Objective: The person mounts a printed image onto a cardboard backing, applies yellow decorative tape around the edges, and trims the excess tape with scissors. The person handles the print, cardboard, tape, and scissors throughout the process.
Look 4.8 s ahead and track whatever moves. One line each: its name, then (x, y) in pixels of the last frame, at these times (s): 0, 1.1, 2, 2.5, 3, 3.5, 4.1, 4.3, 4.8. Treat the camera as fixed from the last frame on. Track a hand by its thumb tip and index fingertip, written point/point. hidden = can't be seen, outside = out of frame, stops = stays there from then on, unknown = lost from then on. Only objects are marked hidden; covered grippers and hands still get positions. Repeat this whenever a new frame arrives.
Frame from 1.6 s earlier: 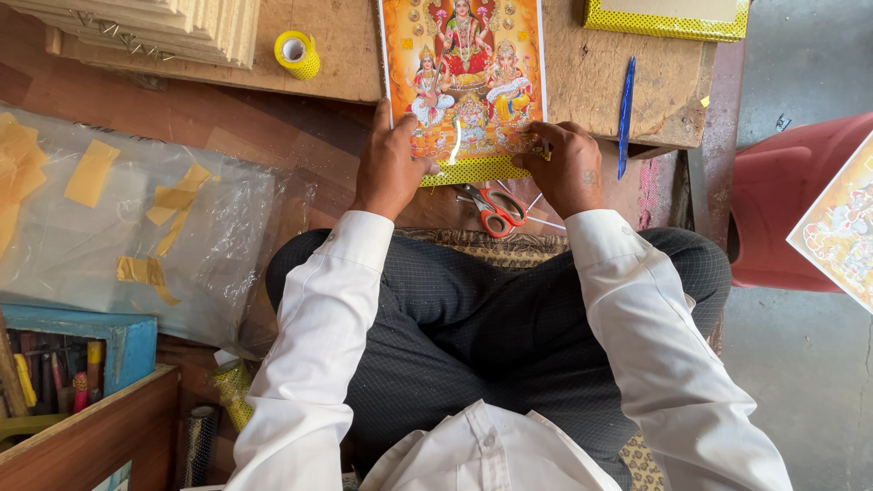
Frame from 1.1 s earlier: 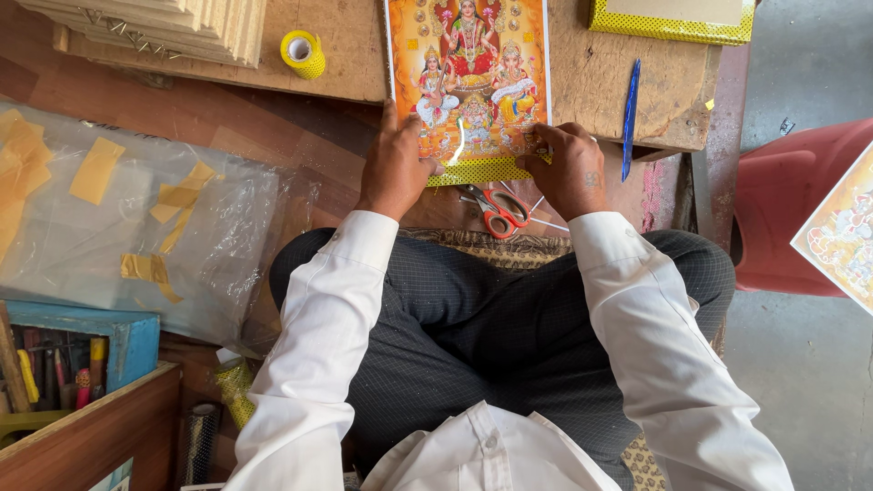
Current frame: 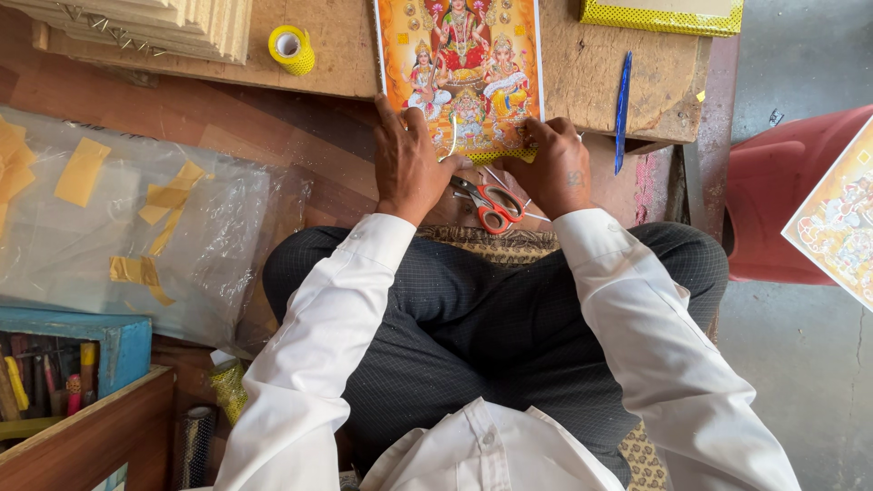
deity print on cardboard backing: (458, 74) (459, 67) (529, 106) (479, 136) (403, 183) (415, 198) (414, 195) (402, 198) (403, 209)
left hand: (465, 160)/(407, 114) (422, 167)/(406, 114) (500, 180)/(506, 183) (404, 140)/(387, 112) (315, 165)/(310, 149) (305, 170)/(317, 176) (304, 169)/(316, 175) (308, 169)/(319, 175) (315, 162)/(318, 160)
right hand: (501, 162)/(526, 124) (539, 155)/(525, 123) (518, 196)/(516, 189) (567, 148)/(561, 121) (477, 180)/(476, 160) (518, 169)/(514, 191) (386, 230)/(366, 193) (438, 215)/(423, 183) (465, 198)/(459, 181)

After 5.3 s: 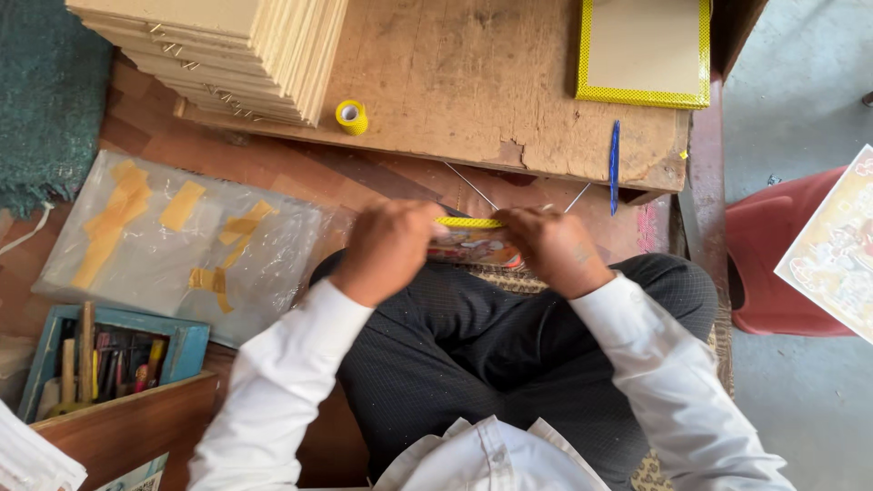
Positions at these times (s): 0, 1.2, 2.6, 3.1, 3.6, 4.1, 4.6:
deity print on cardboard backing: (471, 239) (482, 176) (468, 148) (464, 149) (453, 127) (470, 110) (437, 125)
left hand: (432, 218)/(435, 221) (389, 76)/(394, 78) (433, 219)/(440, 193) (433, 225)/(440, 198) (456, 214)/(465, 194) (436, 214)/(443, 192) (458, 228)/(452, 208)
right hand: (508, 233)/(501, 215) (551, 216)/(542, 205) (583, 249)/(586, 196) (572, 263)/(593, 192) (544, 237)/(537, 202) (528, 214)/(526, 207) (538, 202)/(531, 209)

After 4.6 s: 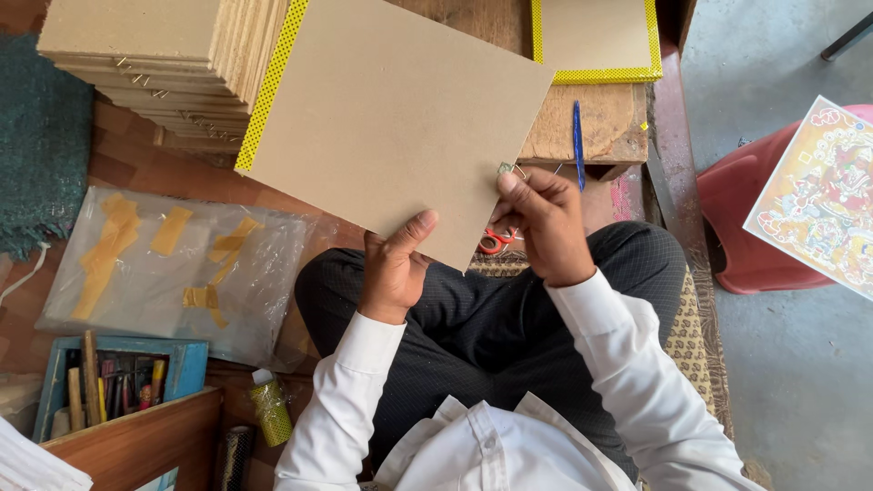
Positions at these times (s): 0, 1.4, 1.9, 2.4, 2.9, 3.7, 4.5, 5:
deity print on cardboard backing: (396, 123) (316, 114) (327, 103) (334, 107) (355, 118) (378, 128) (386, 139) (397, 152)
orange-handled scissors: (494, 241) (473, 250) (478, 271) (483, 265) (486, 253) (491, 242) (506, 229) (506, 207)
left hand: (428, 219)/(421, 201) (382, 192)/(376, 169) (406, 183)/(399, 161) (413, 189)/(403, 166) (421, 195)/(420, 178) (430, 206)/(427, 191) (428, 217)/(424, 201) (433, 235)/(428, 207)
right hand: (500, 185)/(496, 193) (459, 240)/(461, 230) (476, 327)/(452, 259) (468, 324)/(460, 260) (472, 307)/(459, 252) (480, 291)/(465, 237) (505, 276)/(473, 234) (483, 243)/(477, 204)

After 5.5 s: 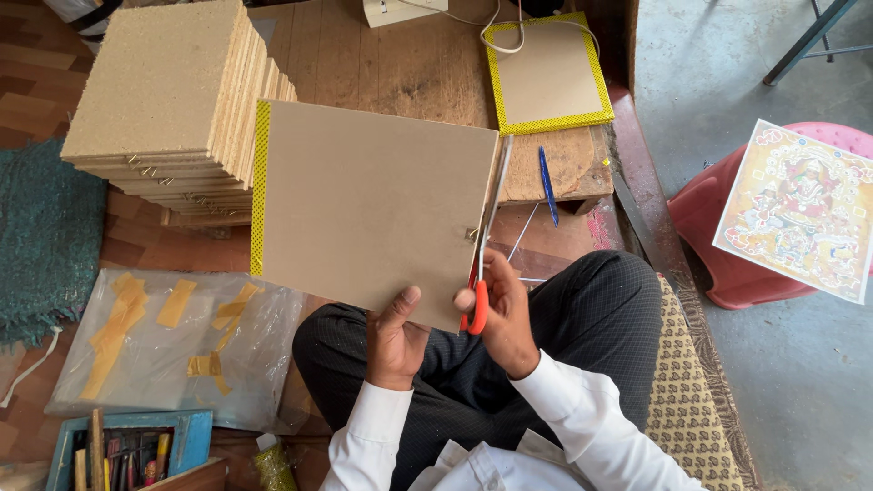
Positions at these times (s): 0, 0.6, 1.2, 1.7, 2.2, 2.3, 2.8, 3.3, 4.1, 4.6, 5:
deity print on cardboard backing: (372, 210) (383, 243) (402, 304) (393, 300) (396, 301) (399, 302) (403, 309) (401, 305) (421, 323) (426, 319) (423, 305)
orange-handled scissors: (483, 248) (502, 218) (508, 253) (445, 298) (451, 293) (448, 300) (454, 302) (442, 302) (451, 303) (441, 300) (477, 236)
left hand: (412, 296)/(406, 265) (424, 343)/(402, 304) (378, 291)/(369, 271) (370, 294)/(366, 270) (378, 300)/(377, 276) (384, 307)/(375, 284) (390, 315)/(383, 290) (395, 314)/(394, 295) (406, 325)/(401, 301) (421, 326)/(418, 310) (400, 304)/(389, 289)
right hand: (456, 290)/(467, 247) (455, 277)/(469, 222) (484, 330)/(480, 231) (469, 371)/(449, 274) (472, 369)/(451, 274) (470, 378)/(448, 277) (466, 368)/(449, 286) (459, 374)/(441, 280) (458, 351)/(450, 287) (457, 372)/(441, 279) (480, 319)/(479, 246)

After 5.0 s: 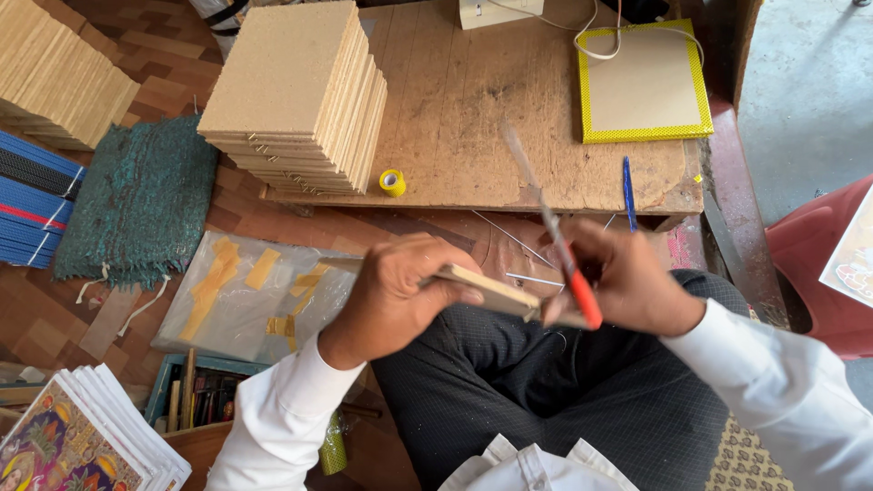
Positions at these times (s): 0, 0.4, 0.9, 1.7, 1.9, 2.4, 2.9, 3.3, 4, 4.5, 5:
deity print on cardboard backing: (502, 296) (472, 264) (482, 247) (465, 311) (466, 309) (462, 303) (461, 284) (467, 234) (506, 158) (496, 172) (497, 173)
orange-handled scissors: (557, 239) (594, 300) (540, 299) (543, 312) (544, 315) (548, 315) (584, 254) (556, 295) (521, 271) stops
left hand: (480, 292)/(472, 276) (437, 252)/(429, 235) (436, 217)/(426, 205) (440, 267)/(431, 252) (438, 268)/(428, 252) (439, 271)/(430, 253) (430, 251)/(421, 239) (438, 200)/(423, 184) (478, 216)/(489, 206) (475, 255)/(452, 223) (462, 231)/(461, 232)
right hand: (550, 321)/(557, 249) (574, 303)/(580, 276) (538, 295)/(526, 268) (584, 426)/(550, 301) (572, 426)/(548, 307) (564, 402)/(551, 312) (590, 305)/(576, 278) (549, 305)/(548, 276) (525, 285)/(526, 269) (516, 300)/(516, 268) (523, 236)/(529, 229)

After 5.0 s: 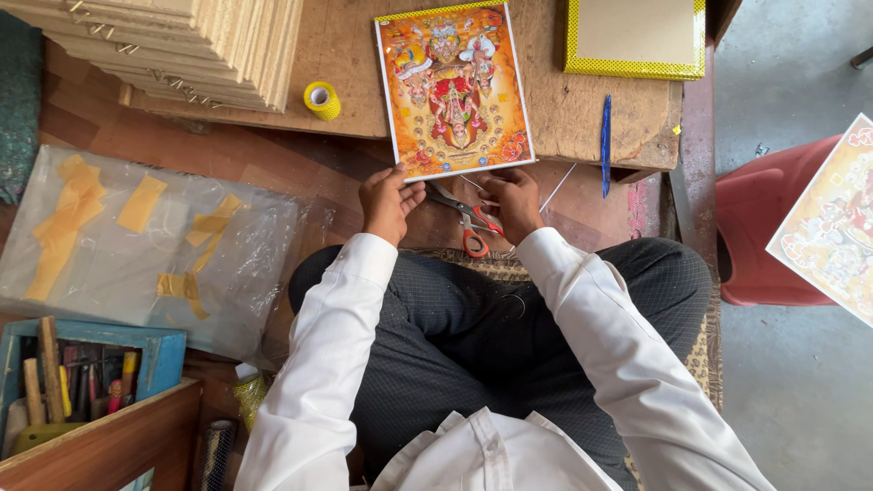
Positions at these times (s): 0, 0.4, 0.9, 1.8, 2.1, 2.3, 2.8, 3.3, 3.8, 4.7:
yellow tape roll: (322, 100) (322, 100) (322, 100) (322, 100) (322, 100) (322, 100) (322, 100) (322, 100) (322, 100) (435, 170)
left hand: (407, 161)/(404, 160) (413, 170)/(397, 156) (419, 176)/(401, 157) (420, 179)/(403, 159) (422, 180)/(403, 158) (423, 179)/(405, 162) (420, 172)/(404, 163) (400, 163)/(399, 158) (397, 161)/(395, 159) (430, 185)/(432, 164)
right hand: (478, 172)/(484, 163) (532, 147)/(536, 152) (543, 157)/(537, 167) (541, 163)/(541, 162) (533, 177)/(532, 182) (547, 161)/(546, 159) (525, 151)/(527, 156) (525, 147)/(519, 155) (528, 144)/(520, 151) (512, 166)/(513, 163)

